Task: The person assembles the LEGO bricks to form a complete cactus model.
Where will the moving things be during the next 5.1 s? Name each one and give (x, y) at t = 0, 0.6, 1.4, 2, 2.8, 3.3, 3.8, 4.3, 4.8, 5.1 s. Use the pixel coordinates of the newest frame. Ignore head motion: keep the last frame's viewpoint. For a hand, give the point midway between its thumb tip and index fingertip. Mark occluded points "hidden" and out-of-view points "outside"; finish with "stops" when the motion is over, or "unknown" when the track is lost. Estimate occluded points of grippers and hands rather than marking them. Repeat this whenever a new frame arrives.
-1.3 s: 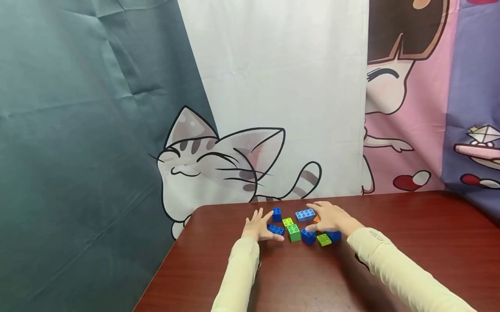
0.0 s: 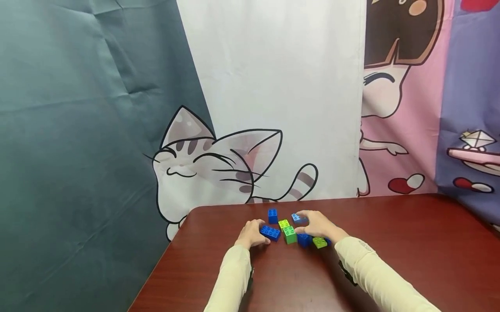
green square brick: (290, 235) (290, 235) (290, 234) (290, 234) (299, 227) (310, 249) (309, 255) stops
long light blue brick: (299, 218) (301, 217) (300, 216) (301, 217) (306, 208) (313, 219) (315, 236) (314, 242) stops
left hand: (267, 234) (288, 236) (288, 238) (287, 237) (298, 232) (308, 256) stops
right hand: (296, 225) (302, 218) (299, 219) (301, 217) (307, 210) (312, 221) (310, 239) stops

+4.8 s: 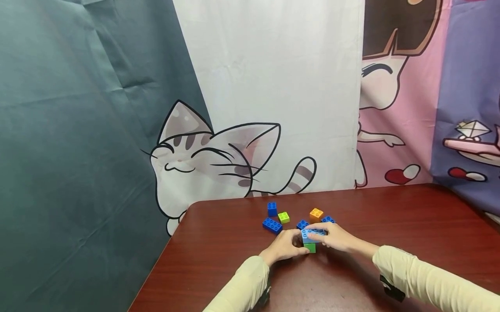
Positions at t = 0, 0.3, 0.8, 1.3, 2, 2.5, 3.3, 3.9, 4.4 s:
left hand: (308, 249) (307, 249) (307, 248) (307, 248) (307, 249) (307, 248) (307, 248) (288, 230) (285, 218)

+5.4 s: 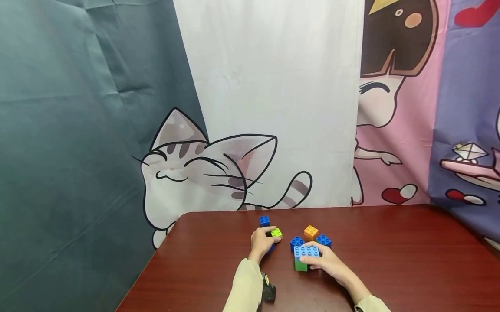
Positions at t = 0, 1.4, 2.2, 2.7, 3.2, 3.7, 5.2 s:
lime green square brick: (277, 233) (272, 223) (272, 227) (276, 229) (285, 236) (292, 239) (300, 243)
left hand: (278, 234) (274, 224) (275, 229) (280, 231) (289, 237) (296, 240) (304, 245)

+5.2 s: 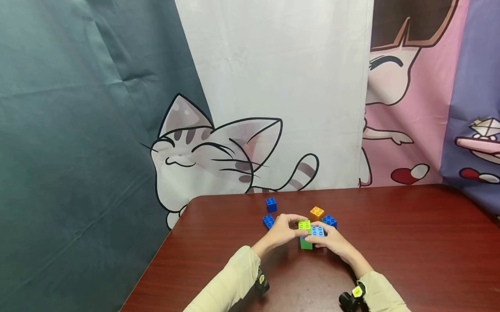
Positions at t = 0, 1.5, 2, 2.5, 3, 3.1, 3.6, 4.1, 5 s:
left hand: (309, 228) (310, 229) (310, 229) (310, 230) (309, 231) (310, 230) (309, 230) (310, 231) (296, 225)

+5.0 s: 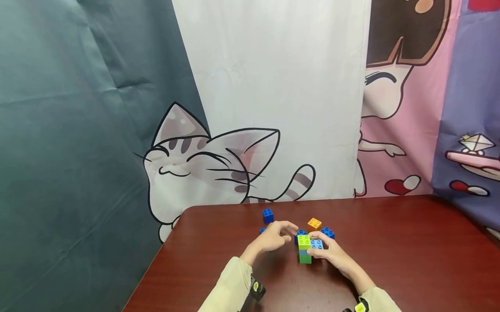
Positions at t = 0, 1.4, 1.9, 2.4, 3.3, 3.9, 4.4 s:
left hand: (295, 237) (292, 237) (290, 236) (293, 236) (270, 229) (271, 237) (272, 235)

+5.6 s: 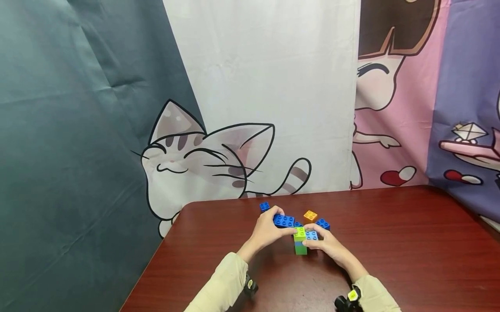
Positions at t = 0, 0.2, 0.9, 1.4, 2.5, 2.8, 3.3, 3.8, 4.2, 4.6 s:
long dark blue brick: (284, 221) (287, 221) (293, 227) stops
left hand: (290, 224) (292, 224) (299, 231) stops

